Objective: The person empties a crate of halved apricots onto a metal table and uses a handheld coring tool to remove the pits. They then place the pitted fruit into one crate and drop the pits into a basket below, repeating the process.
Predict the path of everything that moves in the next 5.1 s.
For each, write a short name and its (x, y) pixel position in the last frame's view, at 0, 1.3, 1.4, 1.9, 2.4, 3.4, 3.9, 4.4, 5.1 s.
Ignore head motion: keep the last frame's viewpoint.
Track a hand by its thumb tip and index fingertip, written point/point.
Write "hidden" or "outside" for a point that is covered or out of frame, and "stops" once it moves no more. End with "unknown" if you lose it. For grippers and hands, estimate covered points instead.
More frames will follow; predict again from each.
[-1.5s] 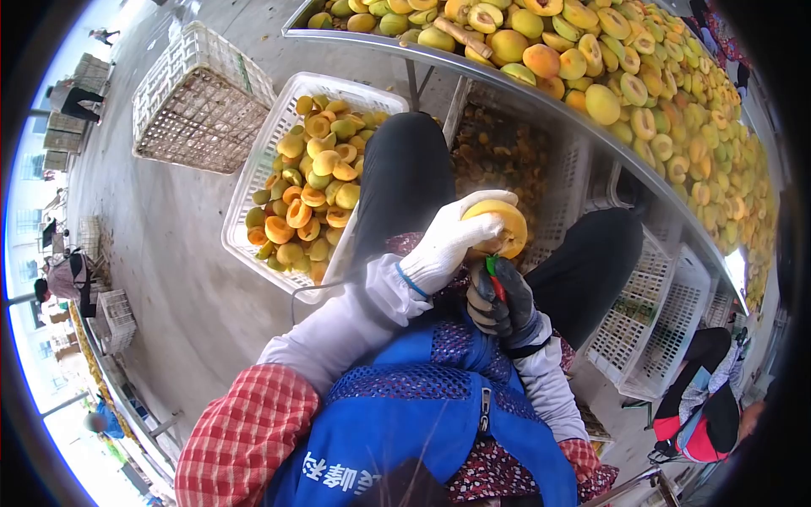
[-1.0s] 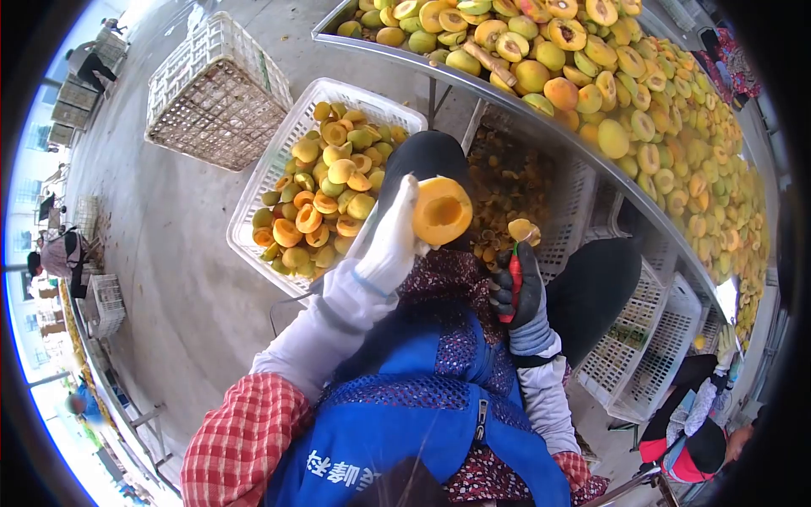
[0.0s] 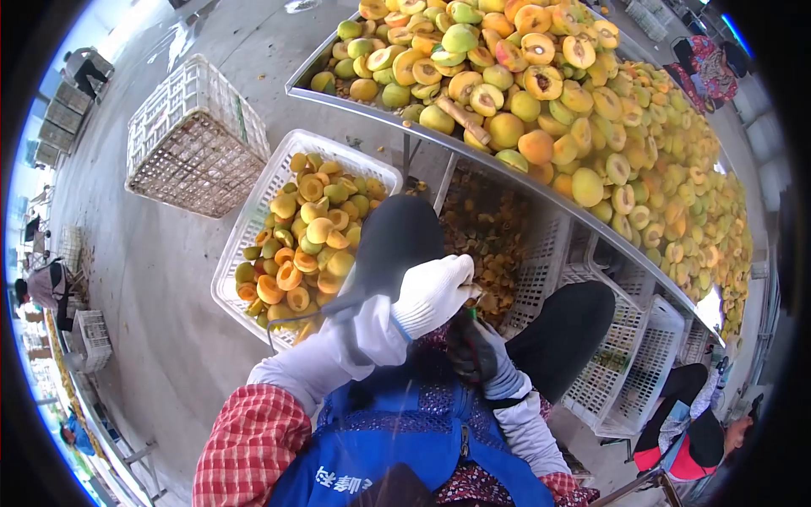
red-handled coring tool: (470, 317) (380, 103) stops
wooden-handled coring tool: (461, 118) (529, 218) (523, 248) (536, 262) (577, 263) (512, 316) (494, 324) (497, 330) (499, 334)
yellow-green apricot half: (487, 99) (487, 99) (487, 99) (526, 157) (573, 249) (509, 302) (498, 305) (496, 308) (506, 313)
left hand: (478, 290)/(463, 279) (492, 112)/(474, 88) (508, 110)/(487, 83) (499, 119)/(489, 96) (569, 286)/(582, 225) (517, 289)/(526, 279) (502, 297)/(511, 292) (500, 304)/(509, 293) (523, 300)/(523, 307)
right hand: (475, 315)/(460, 333) (522, 227)/(523, 217) (519, 255)/(519, 248) (537, 261)/(530, 261) (576, 260)/(566, 266) (529, 333)/(525, 316) (496, 350)/(510, 319) (489, 351)/(502, 333) (491, 357)/(507, 325)

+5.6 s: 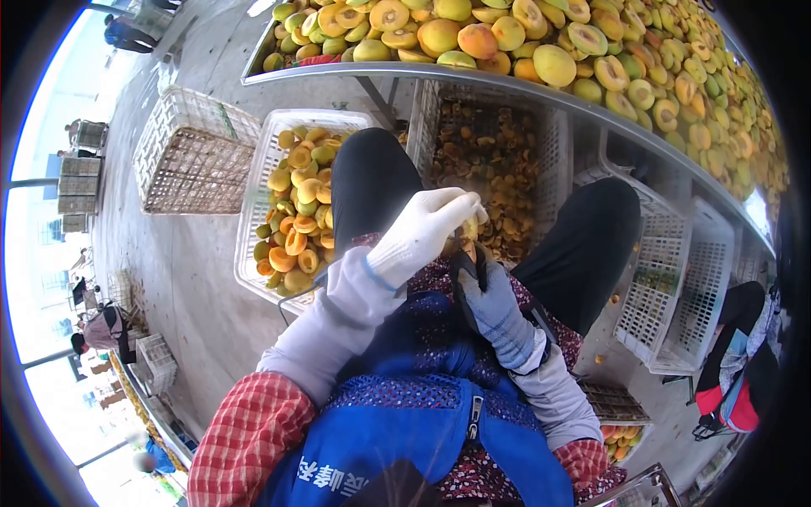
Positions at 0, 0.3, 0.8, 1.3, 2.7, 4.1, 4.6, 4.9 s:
wooden-handled coring tool: (470, 251) (468, 253) (467, 261) (469, 267) (508, 215) (491, 227) (490, 236) (484, 243)
orange apricot half: (478, 41) (478, 41) (478, 41) (478, 41) (483, 45) (463, 189) (473, 201) (480, 203)
left hand: (471, 203)/(479, 219) (461, 206)/(472, 213) (469, 216)/(475, 222) (474, 205)/(491, 224) (490, 59)/(480, 23) (467, 182)/(474, 162) (479, 188)/(483, 176) (485, 196)/(496, 187)
right hand: (456, 277)/(460, 243) (451, 274)/(451, 251) (458, 278)/(452, 261) (485, 257)/(466, 287) (519, 202)/(491, 227) (480, 253)/(494, 220) (476, 265)/(484, 229) (482, 257)/(469, 249)

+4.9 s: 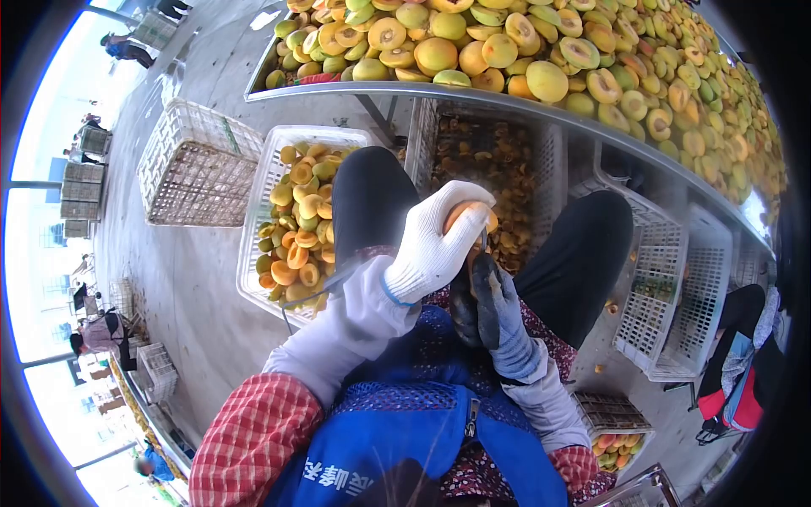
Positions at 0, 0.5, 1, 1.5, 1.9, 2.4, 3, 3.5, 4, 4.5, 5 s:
wooden-handled coring tool: (476, 257) (476, 258) (480, 264) (492, 265) (487, 267) (477, 288) (473, 276) (481, 294) (477, 294) (470, 299) (470, 310)
orange apricot half: (471, 219) (466, 229) (466, 238) (464, 243) (468, 244) (476, 252) (471, 253) (487, 254) (482, 254) (478, 260) (461, 262)
left hand: (475, 214)/(485, 205) (476, 215)/(481, 216) (478, 223)/(484, 224) (475, 230)/(479, 219) (481, 232)/(484, 231) (488, 253)/(494, 231) (481, 232)/(489, 234) (503, 246)/(505, 242) (498, 249)/(501, 245) (492, 251)/(490, 254) (461, 220)/(479, 240)
right hand: (475, 271)/(463, 263) (478, 266)/(458, 276) (469, 284)/(479, 255) (475, 292)/(474, 266) (471, 295)/(467, 273) (482, 281)/(466, 302) (476, 282)/(461, 285) (487, 280)/(475, 316) (489, 275)/(482, 318) (478, 283)/(472, 321) (488, 296)/(453, 325)

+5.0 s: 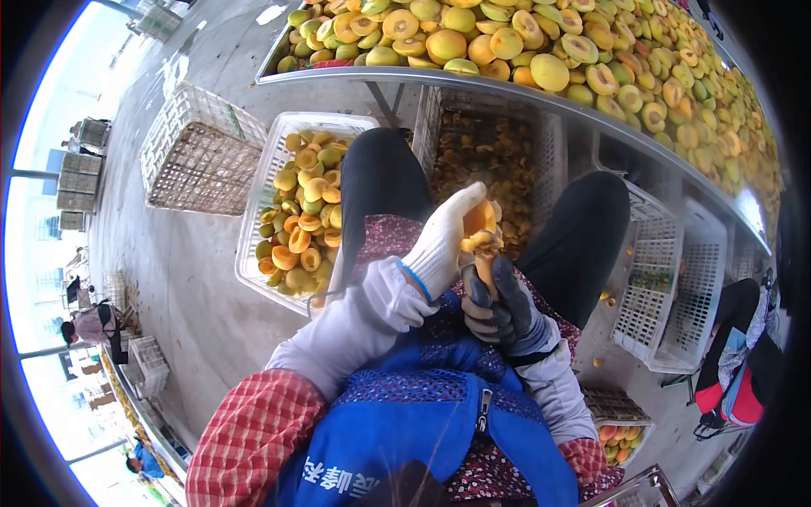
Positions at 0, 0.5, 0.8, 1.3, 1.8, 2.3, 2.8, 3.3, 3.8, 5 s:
wooden-handled coring tool: (485, 270) (515, 238) (509, 212) (538, 191) (504, 169) (489, 201) (496, 212) (504, 224) (502, 212) (512, 155)
orange apricot half: (478, 221) (311, 182) hidden hidden hidden hidden hidden hidden hidden hidden
apricot pit with pulp: (482, 242) (515, 208) (509, 188) (541, 169) hidden hidden hidden hidden hidden hidden
yellow-orange apricot half: (446, 47) (446, 47) (446, 47) (446, 37) (470, 143) (480, 171) (484, 190) (496, 194) hidden hidden
left hand: (475, 186)/(491, 207) (296, 168)/(308, 169) (402, 102)/(399, 98) (462, 41)/(434, 24) (456, 136)/(479, 112) (472, 153)/(477, 136) (500, 159)/(503, 163) (495, 169)/(508, 171) (321, 143)/(318, 142) (477, 131)/(481, 129)
right hand: (503, 257)/(470, 285) (530, 224)/(502, 251) (519, 205)/(500, 221) (550, 186)/(522, 203) (517, 155)/(484, 181) (478, 221)/(487, 198) (490, 227)/(494, 201) (514, 214)/(505, 239) (512, 203)/(488, 221) (497, 167)/(498, 153)

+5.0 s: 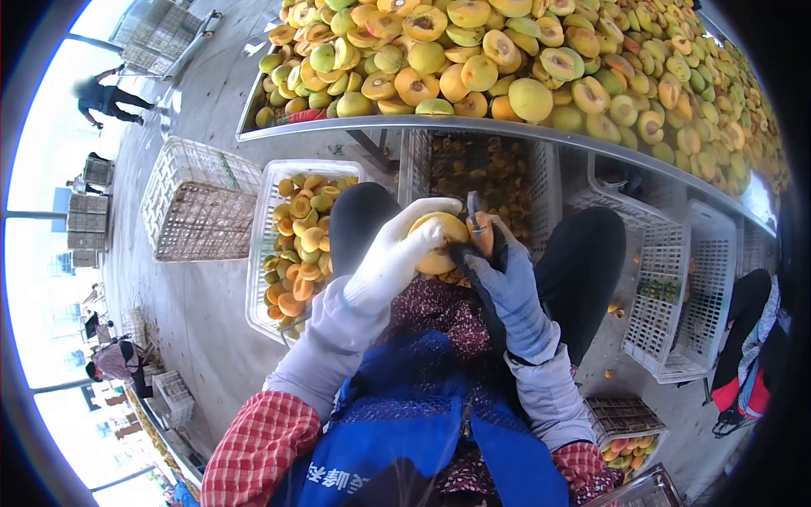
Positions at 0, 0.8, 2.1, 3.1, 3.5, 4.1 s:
wooden-handled coring tool: (480, 231) (458, 291) (467, 304) (458, 311) (459, 317) (452, 312)
yellow apricot half: (438, 242) (439, 279) (461, 277) (468, 287) (472, 289) (338, 263)
left hand: (436, 217)/(448, 200) (435, 265)/(447, 244) (475, 268)/(472, 270) (480, 278)/(487, 268) (471, 265)/(488, 264) (298, 246)/(339, 243)
right hand: (463, 250)/(467, 228) (450, 316)/(463, 292) (457, 316)/(451, 298) (467, 306)/(451, 328) (471, 304)/(451, 336) (463, 298)/(442, 331)

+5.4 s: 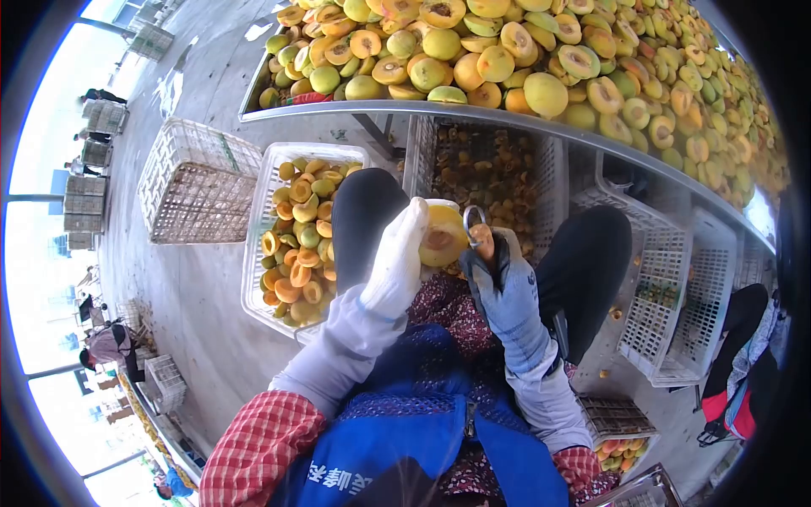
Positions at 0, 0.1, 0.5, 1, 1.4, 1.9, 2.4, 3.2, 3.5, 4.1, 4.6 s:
wooden-handled coring tool: (482, 240) (457, 267) (462, 287) (465, 304) (472, 307) (474, 315) (471, 315) (485, 273) (497, 255) (496, 259) (501, 238)
yellow-green apricot half: (441, 236) (441, 243) (446, 273) (457, 277) (466, 275) (480, 282) (481, 277) hidden hidden hidden hidden
yellow apricot half: hidden hidden hidden hidden hidden hidden hidden hidden hidden (368, 84) (387, 122)
left hand: (414, 202)/(442, 212) (416, 210)/(446, 211) (422, 242)/(452, 232) (452, 259)/(465, 255) (477, 261)/(477, 267) (485, 260)/(496, 260) (479, 248)/(491, 261) (323, 126)/(320, 127) (379, 90)/(351, 77) (395, 91)/(354, 75) (388, 122)/(381, 100)
right hand: (468, 260)/(477, 235) (461, 286)/(473, 256) (458, 311)/(472, 278) (456, 329)/(471, 289) (469, 327)/(470, 303) (483, 308)/(458, 333) (488, 306)/(471, 339) (497, 261)/(470, 279) (506, 243)/(479, 260) (506, 247)/(480, 264) (508, 230)/(486, 241)

